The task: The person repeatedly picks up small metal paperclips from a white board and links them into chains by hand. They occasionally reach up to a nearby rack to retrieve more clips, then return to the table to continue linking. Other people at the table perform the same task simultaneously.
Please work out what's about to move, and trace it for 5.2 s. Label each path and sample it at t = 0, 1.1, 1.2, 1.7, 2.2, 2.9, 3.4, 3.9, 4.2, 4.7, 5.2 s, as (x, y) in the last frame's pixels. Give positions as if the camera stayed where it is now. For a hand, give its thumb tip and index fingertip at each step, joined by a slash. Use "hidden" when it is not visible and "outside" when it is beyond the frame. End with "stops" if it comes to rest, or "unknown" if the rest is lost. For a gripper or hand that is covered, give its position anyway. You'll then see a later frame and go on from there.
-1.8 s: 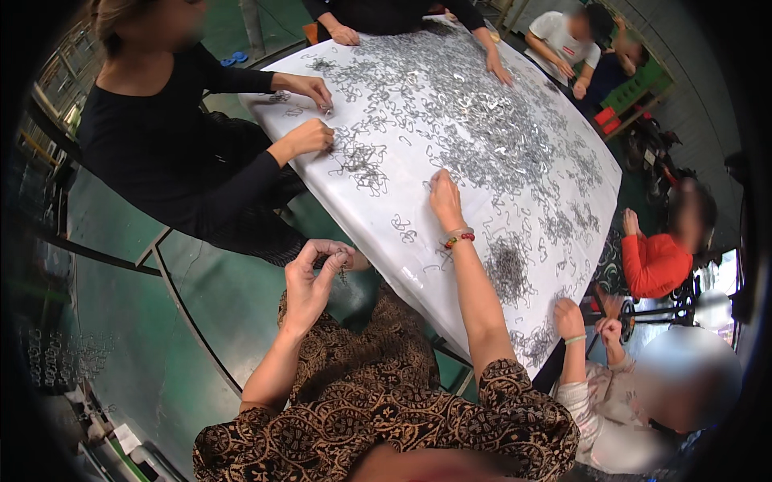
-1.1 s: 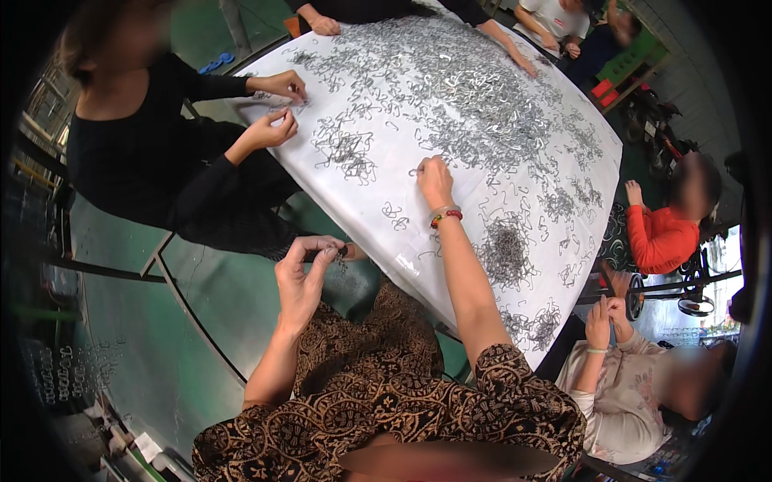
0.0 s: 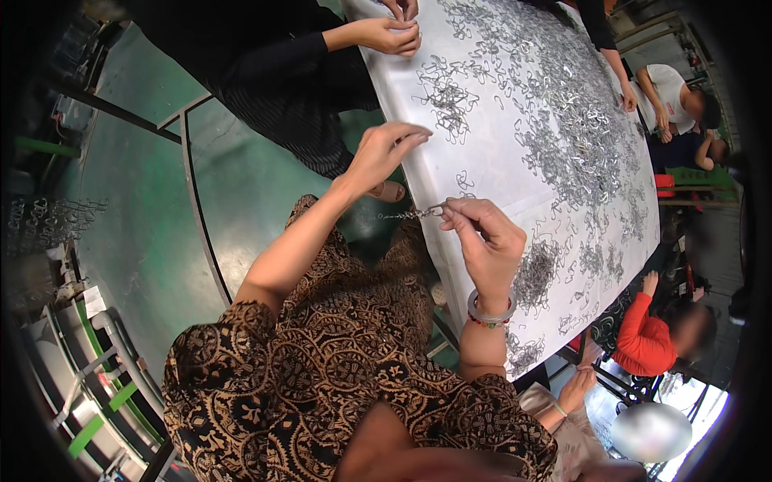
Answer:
chain of linked metal clips: (413, 213) (450, 190) (451, 191) (299, 266) hidden (54, 152) (63, 132) hidden hidden hidden hidden
left hand: (421, 142)/(427, 133) (446, 205)/(443, 190) (450, 198)/(445, 188) (317, 148)/(310, 123) unknown
right hand: (452, 213)/(450, 206) (466, 192)/(467, 183) (462, 184)/(464, 176) (492, 135)/(497, 106) (486, 69)/(484, 55) outside (466, 28)/(464, 26) (544, 146)/(542, 140) (548, 211)/(548, 201) (528, 195)/(531, 187) (550, 174)/(556, 161)

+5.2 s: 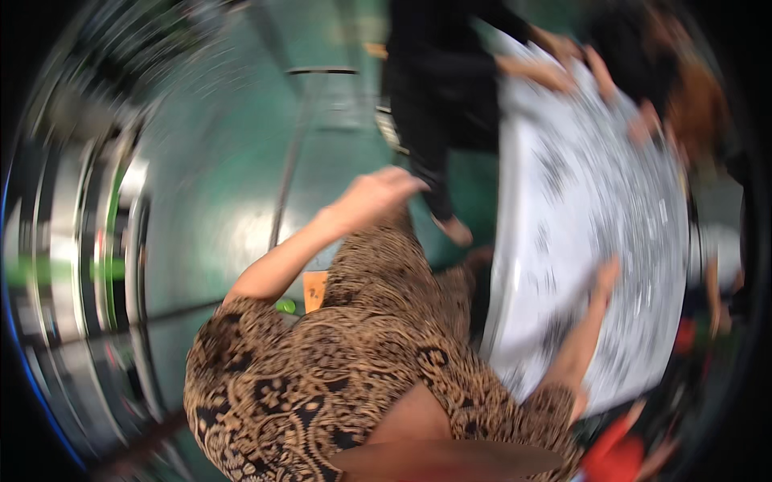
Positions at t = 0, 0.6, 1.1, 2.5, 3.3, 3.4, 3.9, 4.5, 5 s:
chain of linked metal clips: hidden hidden hidden (522, 261) (523, 249) (524, 247) (525, 240) (507, 217) (507, 222)
flat silver metal clip: hidden hidden hidden hidden hidden hidden hidden (587, 244) (564, 230)
left hand: (402, 199)/(419, 187) (519, 174)/(522, 175) (519, 158)/(525, 158) (519, 232)/(519, 228) (522, 246)/(522, 243) (522, 244)/(524, 239) (527, 238)/(527, 233) (505, 212)/(504, 212) (505, 216)/(507, 213)
right hand: (601, 263)/(610, 254) (502, 263)/(503, 257) (541, 264)/(538, 252) (529, 265)/(531, 259) (524, 253)/(525, 247) (523, 252)/(524, 247) (525, 247)/(530, 241) (587, 260)/(588, 245) (567, 240)/(568, 231)

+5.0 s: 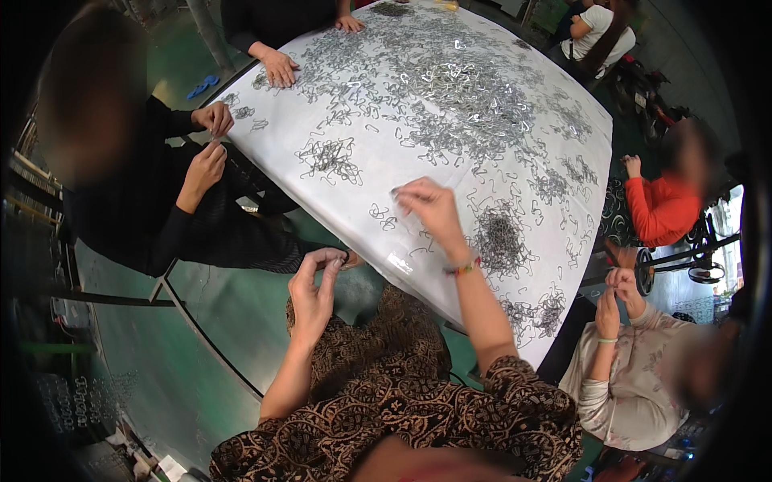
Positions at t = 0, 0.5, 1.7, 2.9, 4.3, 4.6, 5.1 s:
chain of linked metal clips: (343, 259) (361, 253) (364, 237) (327, 257) (355, 248) (368, 239) (339, 289)
flat silver metal clip: (394, 194) (361, 239) hidden hidden hidden hidden hidden
left hand: (336, 259)/(335, 255) (353, 255)/(353, 243) (359, 236)/(357, 227) (318, 248)/(318, 246) (348, 251)/(347, 230) (341, 173)/(338, 173) (328, 173)/(325, 171)
right hand: (405, 196)/(398, 191) (370, 247)/(369, 224) (371, 244)/(378, 218) (444, 168)/(446, 169) (364, 252)/(368, 229) (374, 245)/(380, 224) (355, 292)/(355, 268)

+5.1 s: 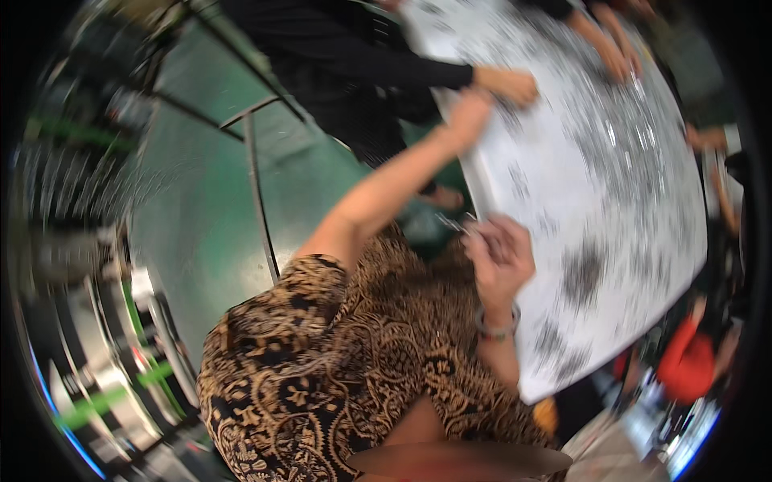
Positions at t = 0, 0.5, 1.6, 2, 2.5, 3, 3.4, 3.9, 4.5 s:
chain of linked metal clips: (460, 223) (443, 259) (485, 205) (487, 188) (503, 202) (464, 228) (449, 231) (477, 231) (485, 214)
left hand: (483, 111)/(481, 108) (514, 189)/(512, 188) (479, 207)/(482, 200) (486, 196)/(486, 186) (491, 212)/(491, 201) (475, 152)/(483, 145) (496, 124)/(500, 121) (496, 137)/(494, 139) (489, 198)/(489, 190)
right hand: (472, 235)/(488, 215) (449, 267)/(464, 248) (603, 201)/(598, 192) (598, 182)/(596, 176) (509, 210)/(520, 205) (470, 236)/(483, 230) (455, 243)/(464, 237) (480, 233)/(491, 230) (487, 220)/(497, 215)

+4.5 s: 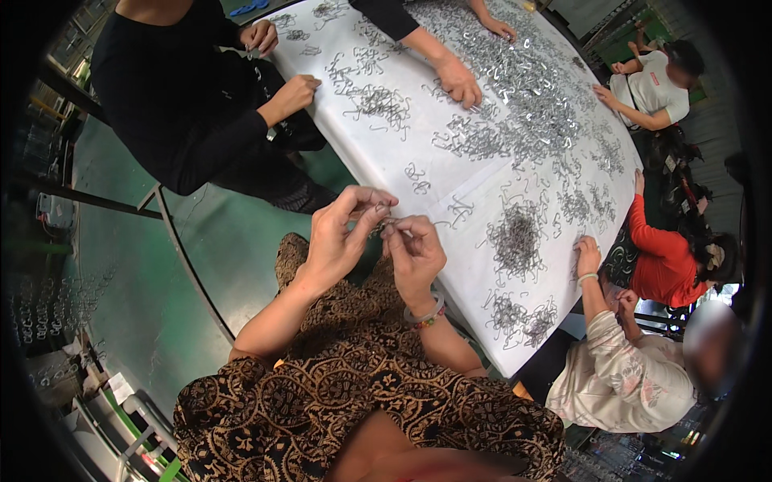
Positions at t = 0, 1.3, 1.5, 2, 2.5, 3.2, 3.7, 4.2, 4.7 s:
chain of linked metal clips: (386, 224) (387, 213) (383, 220) (378, 226) (396, 227) (399, 234) (390, 224) (403, 214) (394, 206)
left hand: (382, 209)/(380, 201) (383, 221)/(382, 209) (370, 183)/(373, 169) (365, 136)/(365, 132) (386, 227)/(381, 227) (396, 136)/(401, 131) (391, 147)/(394, 143) (400, 211)/(400, 200) (388, 205)/(389, 200)
right hand: (392, 228)/(399, 220) (400, 212)/(409, 189) (399, 217)/(409, 198) (386, 232)/(393, 217) (402, 226)/(412, 210) (405, 236)/(413, 227) (395, 228)/(403, 219) (406, 218)/(420, 206) (482, 187)/(490, 185)

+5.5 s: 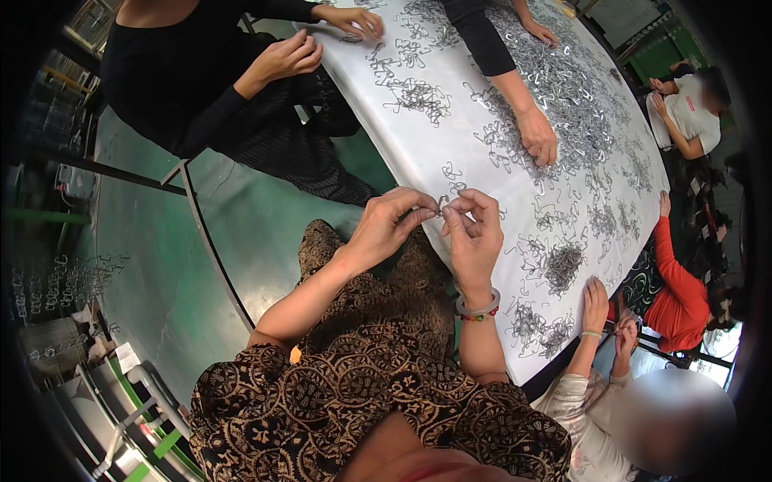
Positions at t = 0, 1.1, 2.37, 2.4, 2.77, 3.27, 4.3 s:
chain of linked metal clips: (439, 211) (402, 244) (380, 242) (381, 240) (402, 230) (407, 234) (404, 215)
left hand: (429, 215)/(431, 205) (419, 109)/(412, 109) (409, 148)/(407, 144) (407, 151)/(405, 147) (390, 204)/(391, 198) (398, 222)/(399, 216) (390, 212)/(392, 207)
right hand: (445, 210)/(459, 192) (407, 249)/(418, 239) (387, 250)/(397, 239) (389, 248)/(398, 237) (403, 234)/(419, 220) (413, 236)/(423, 221) (444, 221)/(456, 189)

